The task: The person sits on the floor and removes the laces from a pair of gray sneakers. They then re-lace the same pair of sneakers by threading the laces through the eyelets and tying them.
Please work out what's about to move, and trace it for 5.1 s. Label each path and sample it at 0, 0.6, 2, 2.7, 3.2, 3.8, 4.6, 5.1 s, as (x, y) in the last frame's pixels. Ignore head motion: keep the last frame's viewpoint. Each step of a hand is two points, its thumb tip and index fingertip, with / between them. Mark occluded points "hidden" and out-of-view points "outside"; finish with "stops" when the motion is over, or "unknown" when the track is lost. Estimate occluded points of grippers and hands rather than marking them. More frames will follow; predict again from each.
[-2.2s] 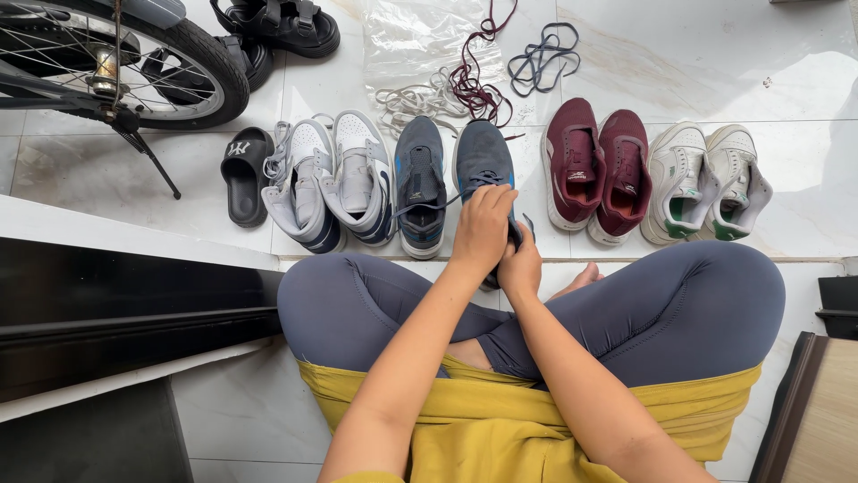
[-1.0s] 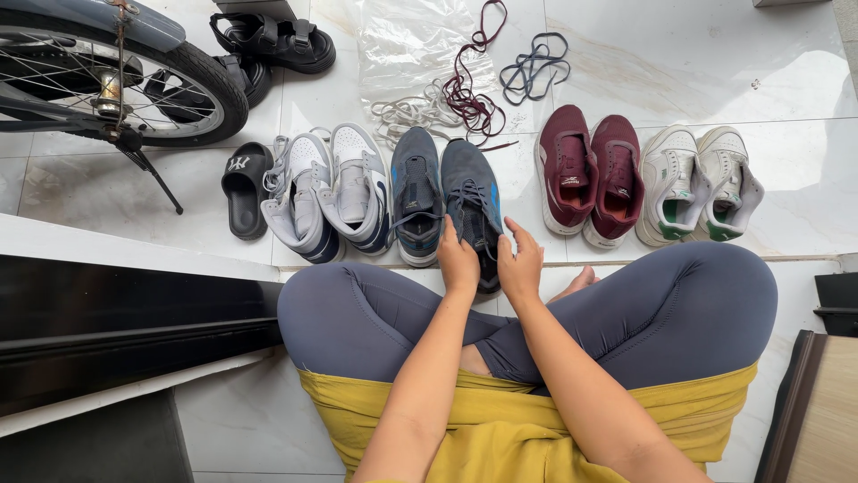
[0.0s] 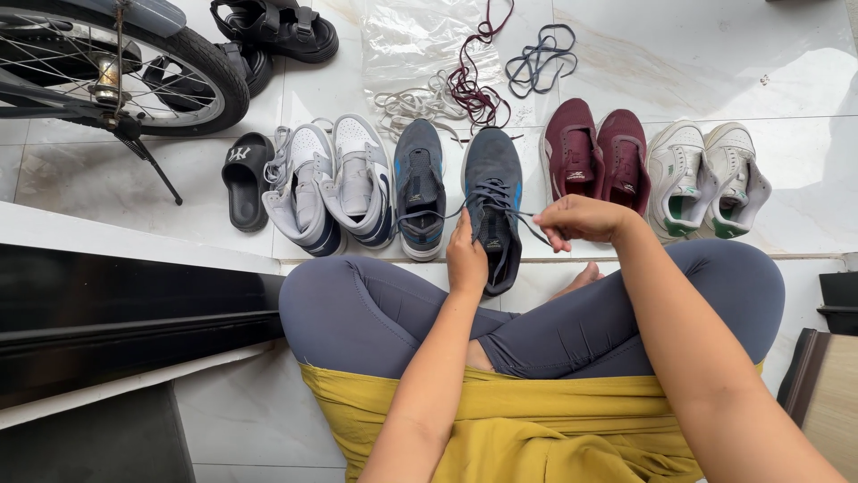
gray-blue shoelace: (501, 203) (501, 203) (495, 202) (499, 204) (488, 199) (482, 205) (489, 216) (500, 265)
right hand: (534, 207)/(536, 228) (539, 221)/(544, 235) (536, 208)/(545, 231) (570, 212)/(588, 201) (495, 225)/(509, 200) (495, 214)/(495, 208) (512, 234)/(517, 227) (526, 388)/(532, 366)

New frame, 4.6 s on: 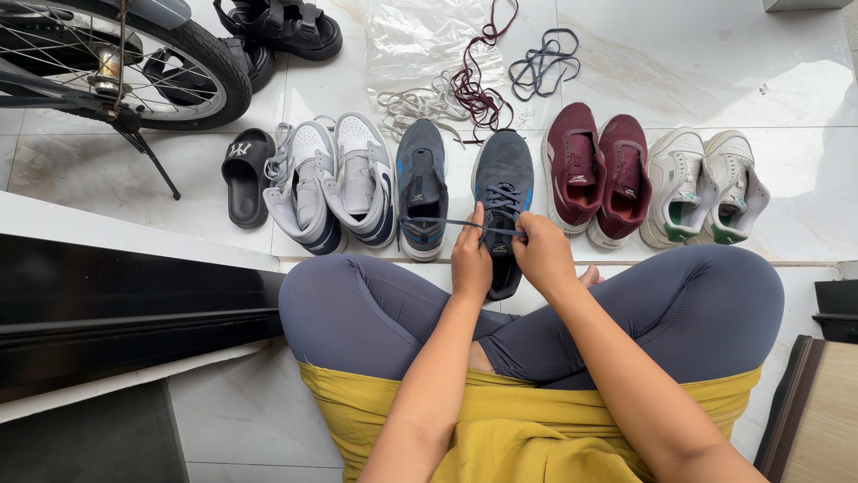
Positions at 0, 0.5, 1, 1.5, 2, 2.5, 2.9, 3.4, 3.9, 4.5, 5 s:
gray sneaker with blue accents: (503, 212) (495, 212) (497, 212) (494, 209) (487, 205) (493, 206) (496, 206) (485, 204) (479, 206) (479, 219) (492, 201)
gray-blue shoelace: (493, 217) (507, 266) (502, 260) (502, 260) (502, 260) (500, 195) (498, 194) (489, 195) (491, 199) (490, 212) (505, 194)
left hand: (477, 243)/(477, 203) (473, 237)/(471, 200) (475, 239)/(475, 201) (474, 235)/(470, 200) (474, 227)/(467, 196) (481, 195)/(479, 190) (477, 182)/(473, 182) (463, 195)/(468, 169) (468, 185)/(479, 169) (476, 198)/(478, 181) (495, 178)/(490, 153)
right hand: (516, 235)/(522, 229) (531, 390)/(537, 368) (575, 263)/(571, 229) (487, 273)/(524, 229) (475, 281)/(485, 264) (471, 273)/(484, 266) (473, 274)/(484, 265) (471, 278)/(480, 270) (463, 282)/(477, 261) (511, 247)/(517, 227) (505, 239)/(520, 202)

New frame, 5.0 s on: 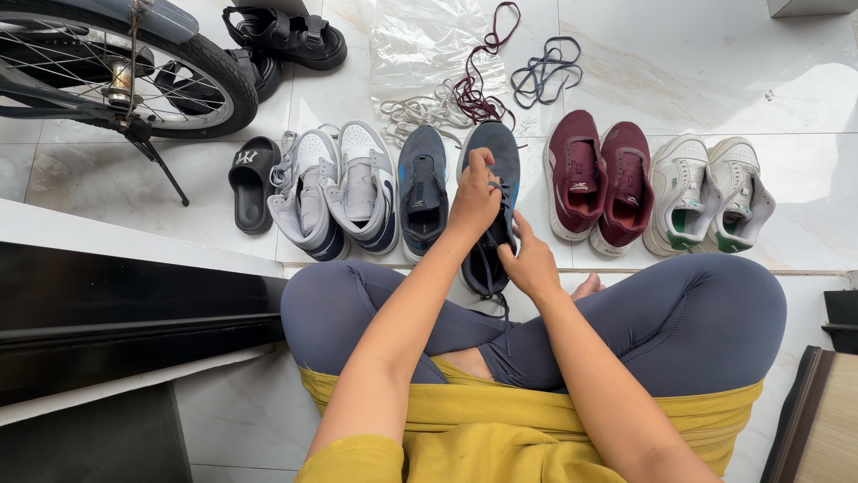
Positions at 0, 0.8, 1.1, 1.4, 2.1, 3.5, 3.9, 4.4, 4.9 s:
gray sneaker with blue accents: (491, 208) (490, 208) (505, 208) (507, 205) (502, 207) (503, 211) (502, 211) (494, 214) (508, 215)
gray-blue shoelace: (500, 201) (490, 211) (500, 203) (494, 196) (489, 199) (472, 193) (479, 202) (479, 202) (500, 204)
left hand: (493, 185)/(487, 160) (453, 165)/(453, 169) (477, 180)/(481, 175) (441, 151)/(436, 139) (425, 161)/(410, 152) (422, 156)/(394, 162) (433, 207)/(392, 167) (479, 241)/(471, 219) (483, 250)/(473, 219)
right hand: (503, 246)/(519, 208) (519, 241)/(528, 210) (524, 244)/(534, 215) (525, 242)/(534, 216) (524, 243)/(533, 216) (522, 243)/(532, 221) (520, 244)/(531, 221) (511, 229)/(527, 209) (530, 210)/(527, 214)

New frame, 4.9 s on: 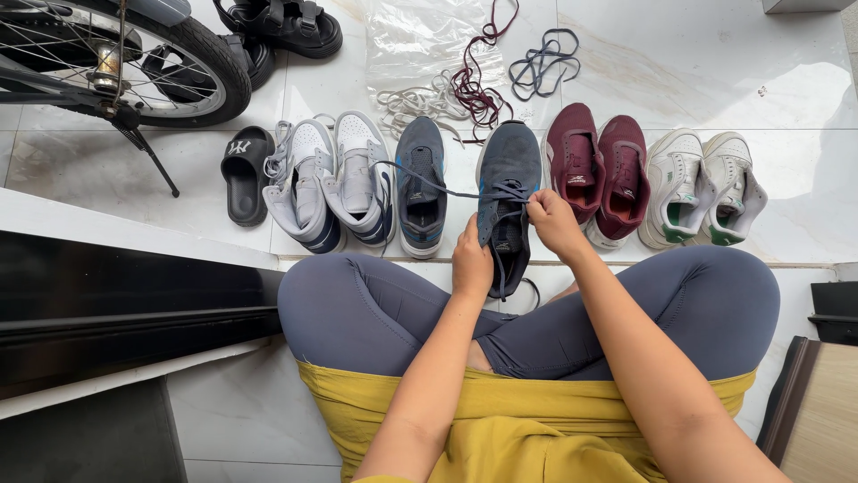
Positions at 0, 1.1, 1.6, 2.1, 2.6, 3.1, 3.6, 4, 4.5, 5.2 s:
gray-blue shoelace: (499, 197) (507, 194) (508, 199) (502, 193) (506, 195) (510, 199) (516, 196) (503, 193) (519, 192) (510, 196)
left hand: (482, 244)/(472, 212) (478, 241)/(475, 210) (471, 235)/(470, 210) (474, 240)/(474, 212) (473, 238)/(471, 212) (471, 236)/(470, 211) (473, 238)/(472, 211) (466, 235)/(462, 211) (476, 239)/(474, 211) (473, 238)/(470, 212)
right hand: (528, 203)/(525, 207) (537, 185)/(543, 189) (544, 202)/(549, 187) (522, 217)/(503, 181) (537, 217)/(528, 210) (554, 224)/(561, 217) (556, 189)/(547, 170) (536, 205)/(548, 200) (594, 158)/(595, 150) (536, 206)/(530, 207)

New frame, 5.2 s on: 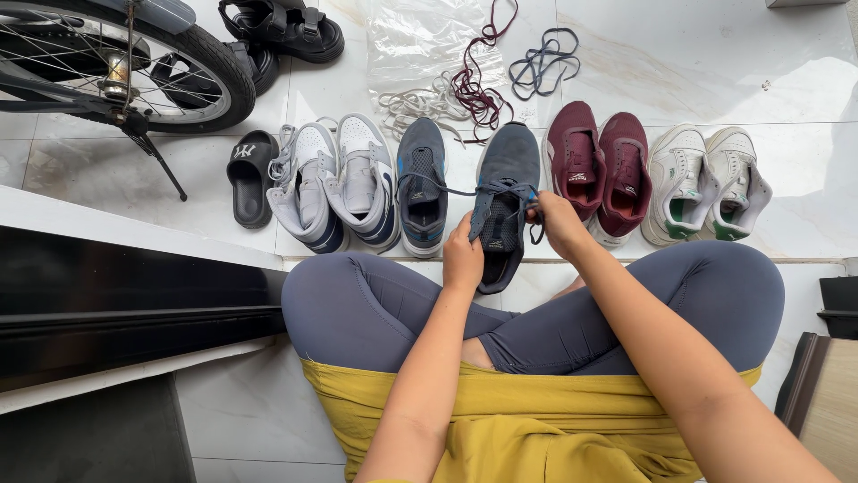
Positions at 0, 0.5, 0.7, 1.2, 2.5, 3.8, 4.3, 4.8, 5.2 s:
gray-blue shoelace: (511, 193) (509, 192) (506, 193) (501, 193) (490, 200) (488, 208) (493, 204) (503, 208) (501, 207)
left hand: (474, 236)/(471, 209) (474, 234)/(471, 211) (475, 234)/(473, 212) (471, 233)/(467, 212) (484, 214)/(476, 201) (468, 223)/(455, 197) (478, 229)/(464, 201) (476, 239)/(472, 199) (476, 236)/(467, 199)
right hand: (536, 203)/(531, 204) (543, 194)/(539, 195) (518, 209)/(520, 216) (522, 224)/(527, 220) (516, 245)/(528, 221) (511, 256)/(518, 214) (509, 196)/(515, 196) (524, 188)/(526, 190) (519, 198)/(521, 193)

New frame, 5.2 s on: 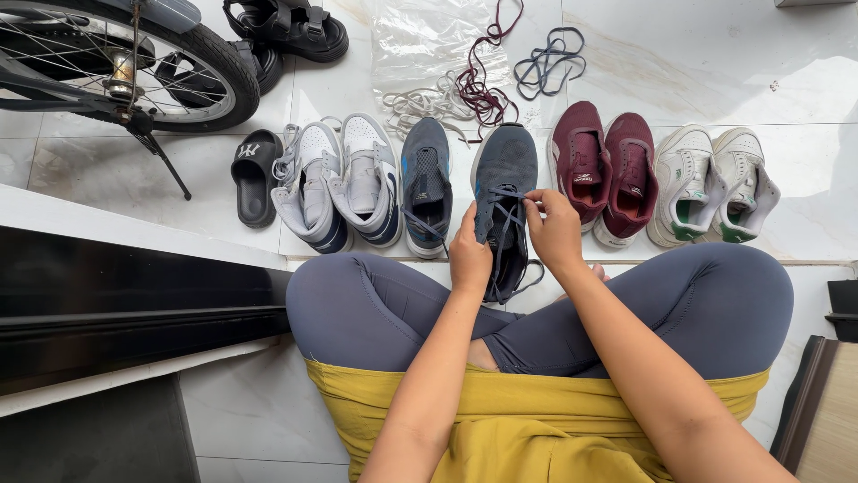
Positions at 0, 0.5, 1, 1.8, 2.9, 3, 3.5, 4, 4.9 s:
gray sneaker with blue accents: (504, 212) (503, 211) (505, 216) (509, 219) (502, 218) (500, 219) (487, 220) stops
gray-blue shoelace: (507, 211) (506, 212) (516, 210) (535, 195) (518, 206) (516, 207) (528, 188) (508, 202) (511, 202)
left hand: (481, 239)/(472, 202) (480, 241)/(471, 204) (479, 243)/(476, 205) (480, 246)/(477, 206) (477, 243)/(471, 208) (477, 245)/(469, 208) (469, 241)/(456, 210) stops
right hand: (525, 201)/(527, 197) (524, 194)/(525, 189) (558, 176)/(568, 172) (596, 147)/(606, 144) (533, 214)/(537, 198) (522, 218)/(526, 206) (645, 162)/(644, 161) (502, 212)/(496, 202) (517, 205)/(526, 193)

